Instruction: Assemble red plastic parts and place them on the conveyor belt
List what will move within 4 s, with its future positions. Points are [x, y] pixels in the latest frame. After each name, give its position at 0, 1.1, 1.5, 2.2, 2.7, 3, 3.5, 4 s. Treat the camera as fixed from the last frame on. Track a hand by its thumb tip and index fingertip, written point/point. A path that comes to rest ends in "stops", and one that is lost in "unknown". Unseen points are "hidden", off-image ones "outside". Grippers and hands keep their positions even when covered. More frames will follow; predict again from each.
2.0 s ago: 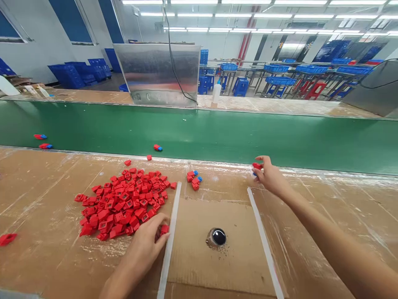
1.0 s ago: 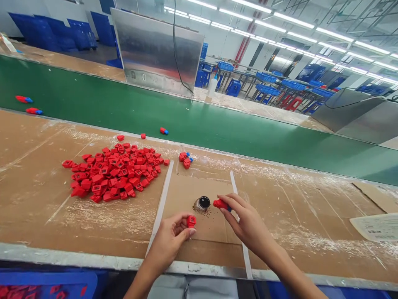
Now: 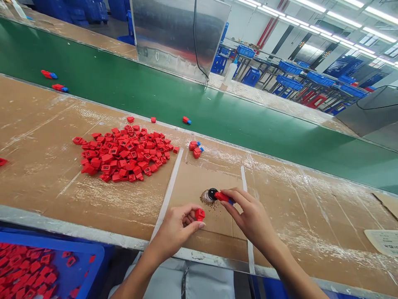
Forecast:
red square plastic cap: [200, 214] [200, 218] [200, 221] [199, 223] [201, 223] [205, 225] hidden hidden
red plastic part with blue tip: [223, 197] [220, 203] [211, 218] [207, 224] [209, 224] [213, 228] hidden hidden
left hand: [205, 223]/[206, 216] [205, 228]/[206, 217] [207, 231]/[210, 221] [204, 231]/[210, 228] [204, 231]/[208, 226] [209, 233]/[208, 213] [184, 146]/[182, 139] [181, 150]/[179, 151]
right hand: [224, 200]/[220, 194] [224, 208]/[219, 200] [213, 223]/[210, 214] [212, 228]/[203, 227] [212, 227]/[206, 229] [213, 229]/[209, 223] unknown

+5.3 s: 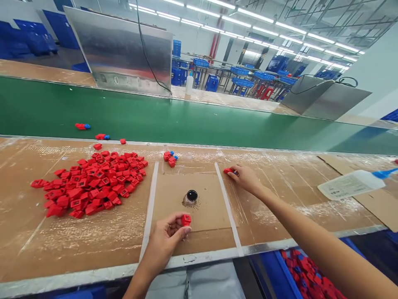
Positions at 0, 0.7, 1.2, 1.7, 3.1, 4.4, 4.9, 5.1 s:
red square plastic cap: [186, 220] [186, 228] [187, 230] [187, 230] [184, 230] [198, 224] hidden hidden
red plastic part with blue tip: [228, 171] [200, 197] [195, 199] [194, 200] [183, 227] [203, 224] hidden hidden
left hand: [191, 226]/[191, 220] [189, 233]/[190, 229] [191, 236]/[190, 235] [190, 236]/[191, 234] [187, 235]/[193, 228] [184, 236]/[183, 213] [141, 176]/[143, 174] [140, 177]/[143, 174]
right hand: [228, 171]/[228, 174] [205, 199]/[201, 195] [201, 202]/[197, 196] [200, 202]/[195, 198] [192, 229]/[185, 224] [217, 229]/[209, 222] unknown

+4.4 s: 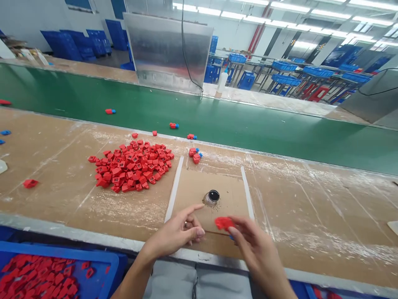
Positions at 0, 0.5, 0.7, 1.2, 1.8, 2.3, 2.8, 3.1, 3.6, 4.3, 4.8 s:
red square plastic cap: hidden hidden hidden hidden [172, 193] [194, 209] [207, 219] [208, 220] [208, 221] [206, 220] [205, 218]
red plastic part with blue tip: [192, 137] [192, 137] [192, 137] [192, 137] [223, 142] [251, 192] [227, 192] [220, 193] [217, 195] stops
left hand: [205, 230]/[205, 208] [170, 165]/[172, 164] [169, 166]/[171, 163] [176, 169]/[181, 167] [172, 195]/[173, 197] [199, 216]/[199, 205] [210, 226]/[212, 221] [212, 227]/[212, 224] [212, 228]/[212, 224] [209, 228]/[211, 223] [208, 225]/[210, 220]

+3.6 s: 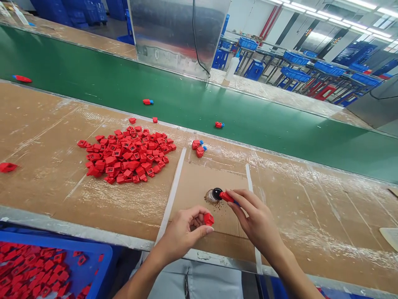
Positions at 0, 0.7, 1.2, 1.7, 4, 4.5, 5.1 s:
red plastic part with blue tip: [228, 198] [228, 195] [227, 196] [216, 217] hidden hidden hidden
red square plastic cap: hidden hidden hidden hidden [174, 161] [178, 167] [189, 192]
red plastic part with blue tip: [219, 125] [219, 125] [219, 125] [219, 125] [219, 125] [282, 125] [299, 193]
left hand: [213, 227]/[213, 223] [210, 227]/[212, 222] [209, 224]/[211, 218] [210, 224]/[213, 218] [176, 161]/[173, 164] [181, 166]/[176, 173] [198, 196]/[194, 187]
right hand: [231, 202]/[223, 191] [232, 201]/[226, 192] [232, 199]/[228, 191] [222, 220]/[216, 210] [308, 174]/[310, 172] [267, 139]/[267, 138] [266, 187]/[266, 189]

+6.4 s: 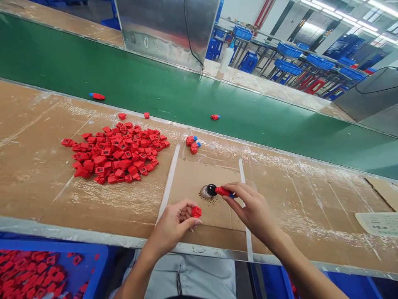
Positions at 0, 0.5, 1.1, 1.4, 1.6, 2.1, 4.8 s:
red plastic part with blue tip: [225, 192] [221, 194] [219, 195] [218, 195] [218, 195] [209, 209] hidden
red plastic part with blue tip: [215, 117] [215, 117] [215, 117] [215, 117] [215, 117] [215, 117] [261, 128]
right hand: [225, 195]/[221, 190] [224, 197]/[219, 192] [223, 198]/[218, 193] [223, 197]/[216, 193] [223, 198]/[217, 193] [216, 211]/[211, 205] [258, 122]/[258, 124]

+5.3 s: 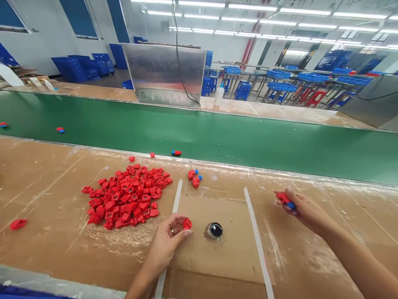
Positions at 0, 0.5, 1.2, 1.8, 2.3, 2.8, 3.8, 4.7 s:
red square plastic cap: [187, 224] [203, 247] [204, 252] [205, 256] [206, 257] [206, 257] [207, 262] [207, 263]
red plastic part with blue tip: [285, 199] [248, 244] [228, 242] [221, 244] [219, 245] [218, 245] [219, 238] [218, 241]
left hand: [193, 229]/[189, 219] [207, 253]/[206, 247] [210, 261]/[207, 254] [214, 267]/[208, 266] [214, 268]/[209, 266] [213, 269]/[209, 267] [212, 275]/[212, 264] [213, 276]/[212, 265]
right hand: [283, 186]/[275, 197] [253, 241]/[242, 230] [235, 239]/[228, 230] [230, 240]/[225, 233] [229, 241]/[224, 234] [228, 242]/[223, 234] [228, 236]/[225, 226] [229, 239]/[224, 231]

